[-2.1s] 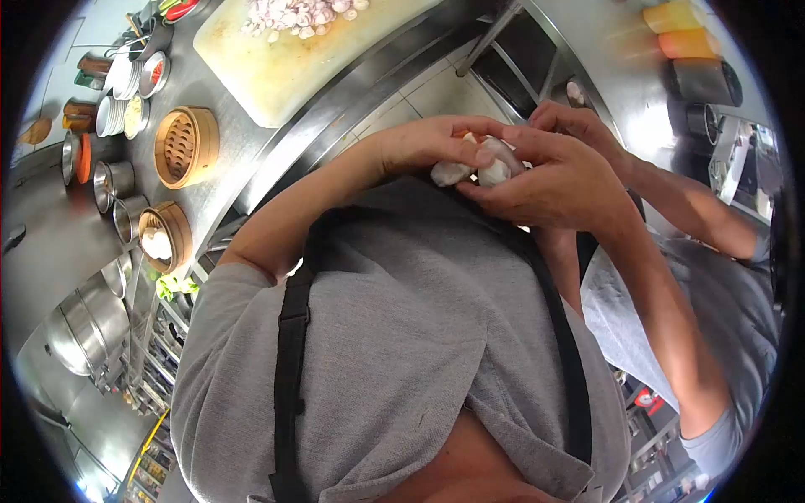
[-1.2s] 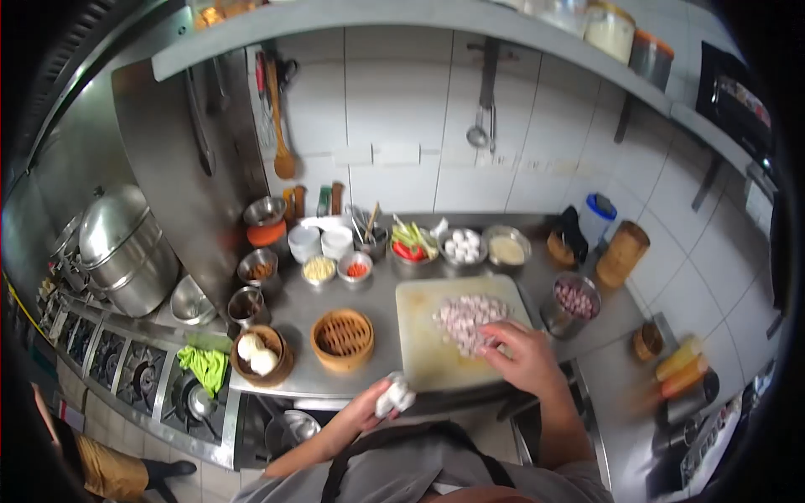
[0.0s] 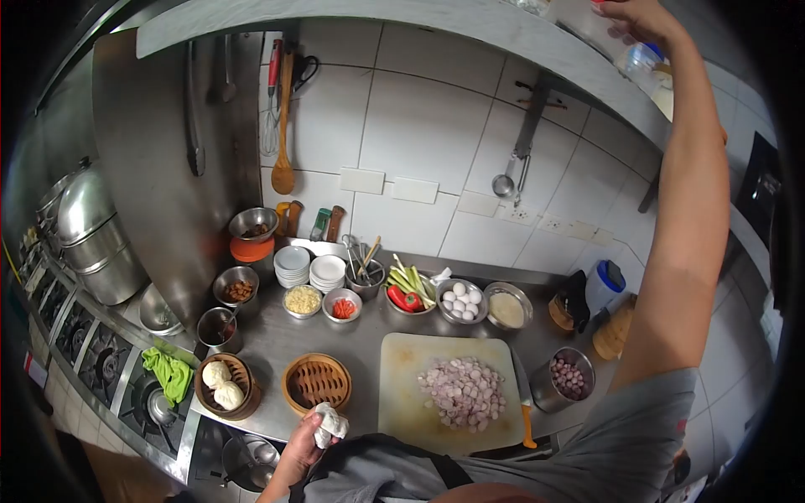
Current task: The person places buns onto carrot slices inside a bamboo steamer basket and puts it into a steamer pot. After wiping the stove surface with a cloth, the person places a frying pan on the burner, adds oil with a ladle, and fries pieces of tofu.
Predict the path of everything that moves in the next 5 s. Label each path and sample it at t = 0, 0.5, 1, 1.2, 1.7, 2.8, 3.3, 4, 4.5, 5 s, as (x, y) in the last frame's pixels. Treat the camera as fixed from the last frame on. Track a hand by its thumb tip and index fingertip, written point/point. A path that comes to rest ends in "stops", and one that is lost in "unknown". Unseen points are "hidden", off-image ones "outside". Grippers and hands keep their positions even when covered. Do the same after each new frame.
round perforated steamer liner: hidden hidden hidden (350, 327) (314, 385) stops
white dumpling bun: (330, 419) (327, 423) (314, 429) (304, 442) (283, 456) hidden (377, 346) (377, 346) (377, 346) (389, 340)
round carrot slice: hidden hidden hidden hidden hidden hidden (381, 385) (272, 336) (311, 362) (321, 392)
round carrot slice: hidden hidden hidden hidden hidden hidden hidden (265, 339) (298, 361) (300, 379)
left hand: (318, 411)/(334, 412) (313, 416)/(327, 417) (304, 425)/(316, 418) (293, 438)/(307, 432) (268, 453)/(284, 449) (427, 351)/(410, 345) (390, 385)/(382, 373) (264, 342)/(265, 341) (294, 362)/(297, 357) (297, 378)/(297, 362)
right hand: (602, 11)/(598, 3) (612, 14)/(620, 22) (607, 94)/(594, 75) (358, 322)/(363, 320) (311, 375)/(317, 370) (440, 405)/(437, 402) (378, 390)/(376, 384) (325, 368)/(327, 366) (312, 365)/(313, 362) (400, 340)/(399, 325)

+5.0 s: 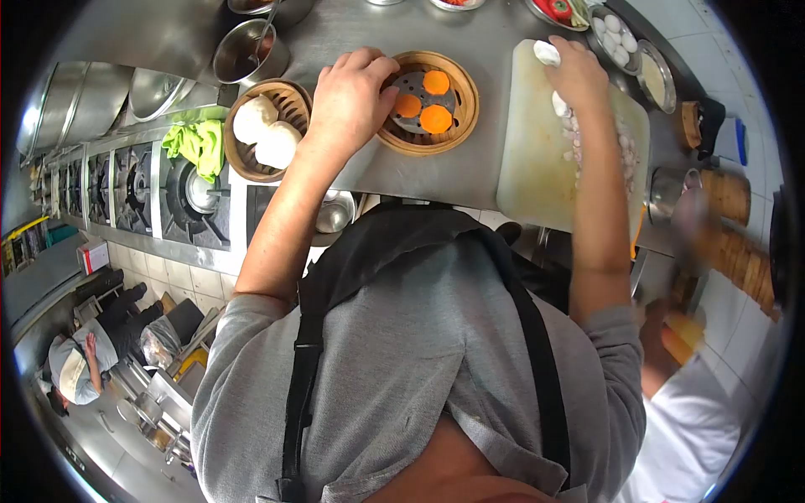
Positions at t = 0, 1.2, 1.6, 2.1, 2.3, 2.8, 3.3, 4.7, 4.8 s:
white dumpling bun: (546, 53) (415, 85) (420, 86) (419, 79) (397, 84) (401, 84) (401, 84) hidden hidden
white dumpling bun: (560, 104) (560, 104) (560, 104) (560, 104) (560, 104) (560, 104) (562, 97) (555, 124) (548, 119)
left hand: (394, 95)/(393, 68) (407, 102)/(401, 63) (408, 107)/(406, 98) (336, 269)/(337, 262) (326, 264)/(321, 265) (300, 244)/(315, 236) (381, 170)/(383, 142) (433, 119)/(430, 112) (425, 99)/(414, 77)
right hand: (556, 56)/(556, 36) (430, 76)/(412, 83) (439, 72)/(421, 90) (414, 89)/(415, 60) (391, 100)/(404, 63) (605, 82)/(622, 74) (563, 101)/(575, 106) (553, 134)/(565, 122) (544, 133)/(557, 123)

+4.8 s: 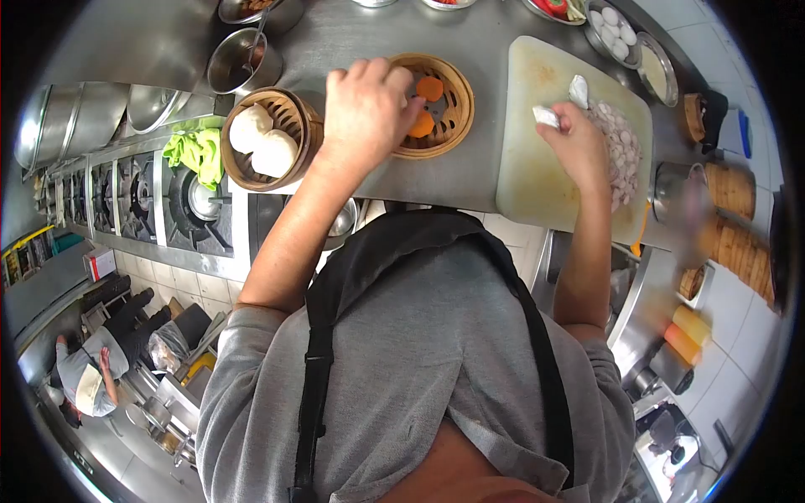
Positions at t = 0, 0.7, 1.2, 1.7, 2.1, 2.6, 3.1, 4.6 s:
white dumpling bun: (546, 117) (426, 86) stops
white dumpling bun: (579, 91) (579, 91) (579, 91) (579, 91) (577, 93) (567, 90) (522, 83) (417, 165)
left hand: (417, 102)/(404, 81) (398, 98)/(388, 72) (401, 97)/(391, 79) (400, 95)/(391, 76) (381, 116)/(364, 99) (421, 127)/(409, 110) (509, 104)/(498, 77) (398, 174)/(409, 157)
right hand: (542, 132)/(555, 121) (429, 96)/(446, 83) (431, 93)/(448, 82) (426, 98)/(444, 84) (579, 73)/(595, 69) (562, 76)/(570, 73) (533, 80)/(536, 63) (422, 184)/(422, 152)

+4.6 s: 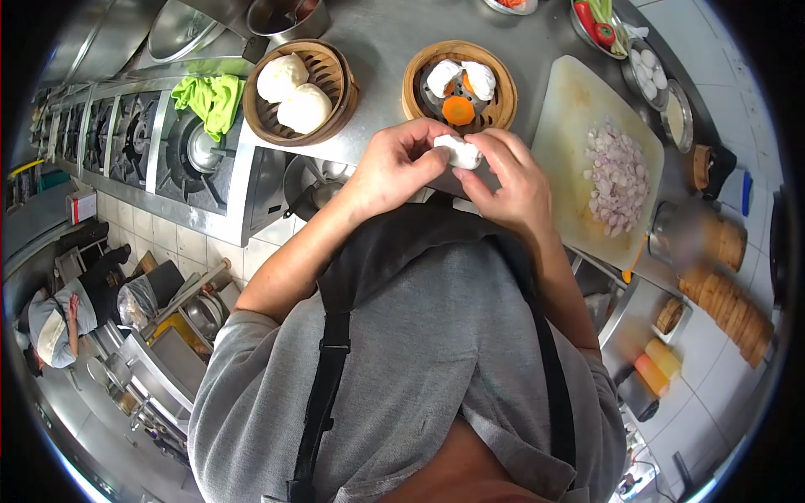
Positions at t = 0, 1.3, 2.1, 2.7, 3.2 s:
light bamboo steamer basket: (459, 93) (459, 93) (424, 154) (234, 236) (175, 194)
round perforated steamer liner: (454, 96) (450, 94) (408, 184) (205, 282) (133, 241)
white dumpling bun: (443, 77) (445, 77) (396, 142) (212, 225) (157, 184)
white dumpling bun: (479, 79) (481, 77) (439, 126) (222, 218) (166, 175)
white dumpling bun: (458, 151) (465, 111) (440, 177) (248, 255) (182, 214)
round carrot slice: (467, 83) (468, 83) (424, 159) (202, 274) (130, 232)
round carrot slice: (458, 111) (458, 100) (424, 170) (225, 263) (157, 224)
left hand: (442, 155)/(455, 141) (426, 180)/(424, 170) (361, 276)/(287, 250) (187, 379)/(185, 377) (87, 307)/(84, 303)
right hand: (464, 170)/(474, 139) (506, 97)/(517, 84) (479, 163)/(478, 133) (208, 289)/(205, 258) (129, 245)/(134, 215)

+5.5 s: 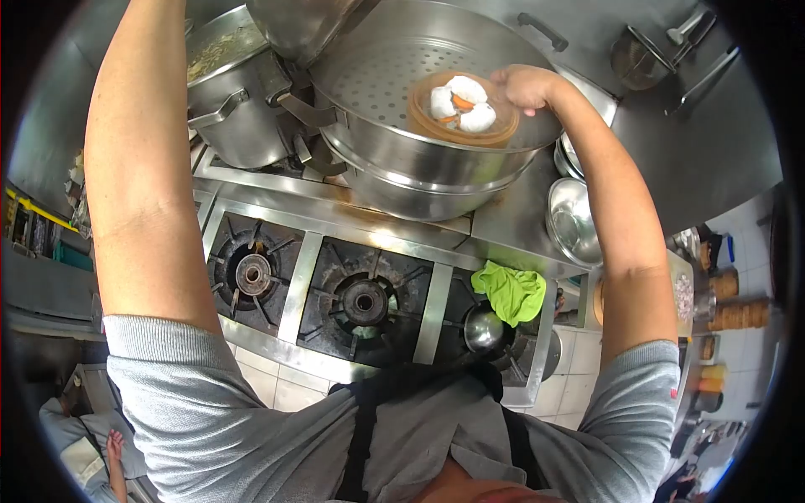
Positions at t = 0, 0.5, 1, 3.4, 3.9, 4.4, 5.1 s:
domed steel steamer lid: hidden outside outside hidden (480, 71) stops

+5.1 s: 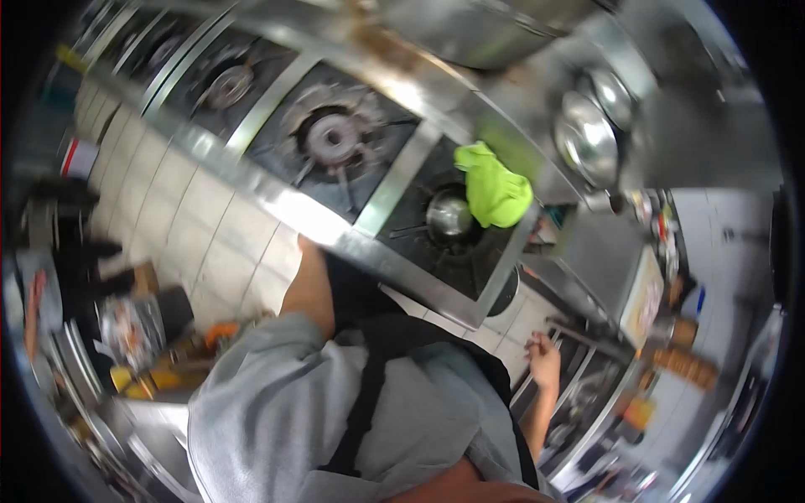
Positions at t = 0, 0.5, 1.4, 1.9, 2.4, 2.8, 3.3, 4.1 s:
left hand: (306, 217)/(312, 216) (290, 229)/(301, 236) (186, 420)/(172, 420) (162, 471)/(163, 486) (167, 452)/(165, 454) (182, 471)/(174, 474) (177, 461)/(176, 462) (165, 467)/(168, 463)
right hand: (533, 345)/(532, 334) (533, 319)/(530, 307) (308, 291)/(298, 276) (190, 381)/(184, 367) (173, 486)/(167, 481) (197, 501)/(189, 489) (180, 478)/(173, 469) (267, 354)/(268, 337)

